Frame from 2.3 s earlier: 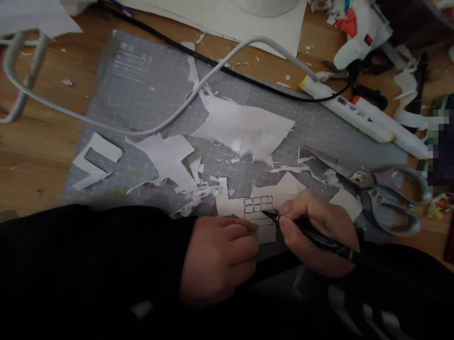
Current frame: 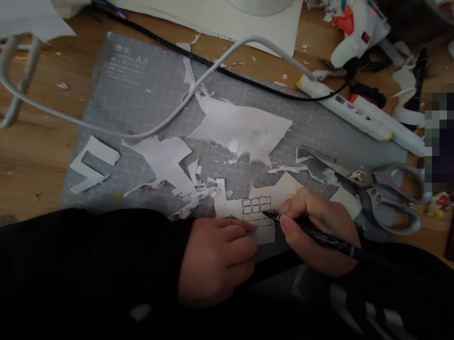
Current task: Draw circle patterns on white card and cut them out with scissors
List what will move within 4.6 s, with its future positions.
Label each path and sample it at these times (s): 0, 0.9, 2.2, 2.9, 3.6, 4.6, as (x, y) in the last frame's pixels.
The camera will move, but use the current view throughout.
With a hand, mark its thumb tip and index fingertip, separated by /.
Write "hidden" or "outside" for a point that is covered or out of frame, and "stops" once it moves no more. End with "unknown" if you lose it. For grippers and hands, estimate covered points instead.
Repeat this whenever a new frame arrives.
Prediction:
black marker pen: (312, 233) (320, 230) (318, 233) (297, 247) stops
right hand: (283, 218)/(294, 227) (287, 212)/(304, 226) (288, 217)/(301, 229) (270, 225)/(274, 237) (268, 225)/(270, 238) (266, 226)/(269, 238)

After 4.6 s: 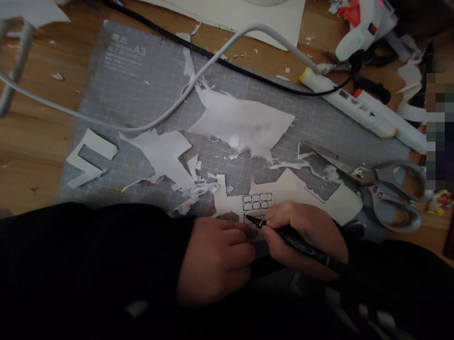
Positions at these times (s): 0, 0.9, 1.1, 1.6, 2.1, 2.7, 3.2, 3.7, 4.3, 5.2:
black marker pen: (296, 242) (304, 243) (302, 245) (304, 240) (302, 239) (305, 237) (312, 235) (310, 236) stops
right hand: (267, 223)/(269, 234) (277, 226)/(280, 237) (273, 227)/(277, 238) (277, 222)/(281, 235) (276, 221)/(277, 231) (278, 220)/(285, 232) (284, 218)/(294, 230) (279, 215)/(289, 228) (280, 218)/(287, 229) (281, 222)/(289, 234)

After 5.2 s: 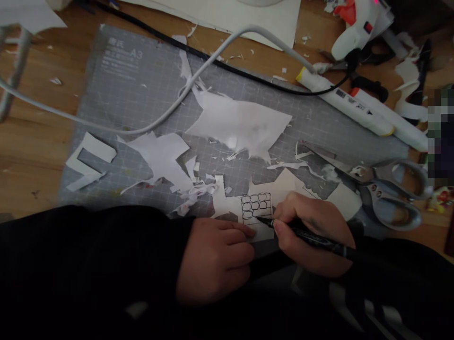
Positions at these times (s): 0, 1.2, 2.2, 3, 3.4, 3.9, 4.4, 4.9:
black marker pen: (306, 237) (311, 235) (318, 229) (314, 232) (315, 231) (313, 233) (317, 233) (319, 230)
right hand: (280, 222)/(287, 233) (283, 216)/(291, 231) (287, 214)/(301, 225) (283, 214)/(295, 228) (283, 216)/(295, 230) (283, 217)/(294, 230) (287, 218)/(299, 231) (287, 213)/(301, 227)

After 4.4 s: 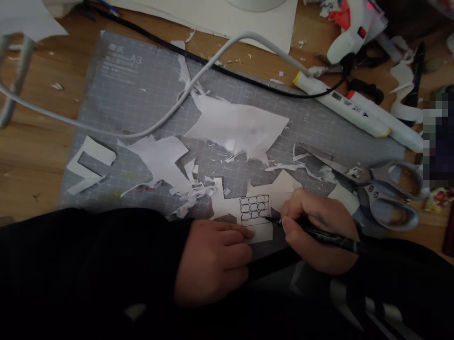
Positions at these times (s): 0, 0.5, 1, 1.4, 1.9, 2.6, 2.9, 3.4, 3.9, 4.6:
black marker pen: (314, 234) (316, 231) (319, 231) (315, 236) (298, 248) (295, 248) (294, 250) (295, 251) (300, 249) (296, 247)
left hand: (262, 260)/(235, 276) (263, 262)/(237, 276) (260, 258)/(236, 276) (260, 263)/(236, 280) (254, 269)/(233, 288) (255, 264)/(235, 283) (257, 267)/(234, 283) (257, 262)/(237, 281) stops
right hand: (284, 220)/(297, 232) (284, 214)/(298, 228) (288, 217)/(303, 229) (286, 222)/(301, 234) (269, 230)/(273, 237) (265, 231)/(270, 242) (263, 232)/(268, 242) (265, 234)/(272, 242) (270, 232)/(276, 240) (266, 229)/(272, 241)

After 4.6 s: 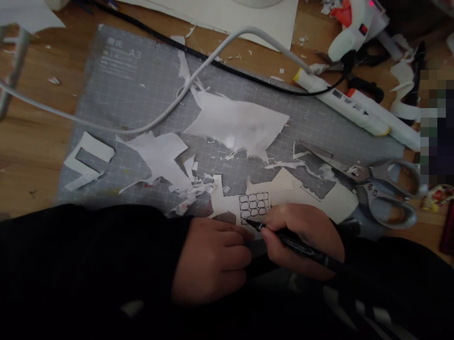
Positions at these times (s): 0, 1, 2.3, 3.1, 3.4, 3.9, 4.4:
black marker pen: (295, 245) (301, 245) (294, 245) (304, 241) stops
right hand: (266, 227)/(272, 238) (271, 226)/(278, 238) (262, 230)/(267, 238) (277, 221)/(285, 234) (276, 222)/(283, 234) (273, 223)/(280, 236) (275, 226)/(285, 240)

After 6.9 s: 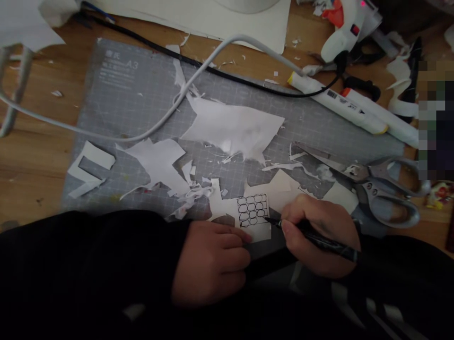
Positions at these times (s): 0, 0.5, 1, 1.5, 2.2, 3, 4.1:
black marker pen: (314, 239) (310, 239) (310, 240) (315, 240) (317, 238) (315, 241) (337, 239)
left hand: (258, 263)/(235, 282) (258, 262)/(235, 278) (255, 264)/(233, 283) (254, 264)/(232, 282) (256, 262)/(235, 280) (255, 265)/(233, 283) (234, 285)/(229, 285)
right hand: (284, 221)/(295, 234) (282, 222)/(288, 233) (280, 223)/(286, 236) (287, 225)/(300, 238) (286, 222)/(301, 233) (283, 226)/(295, 238) (296, 219)/(294, 203)

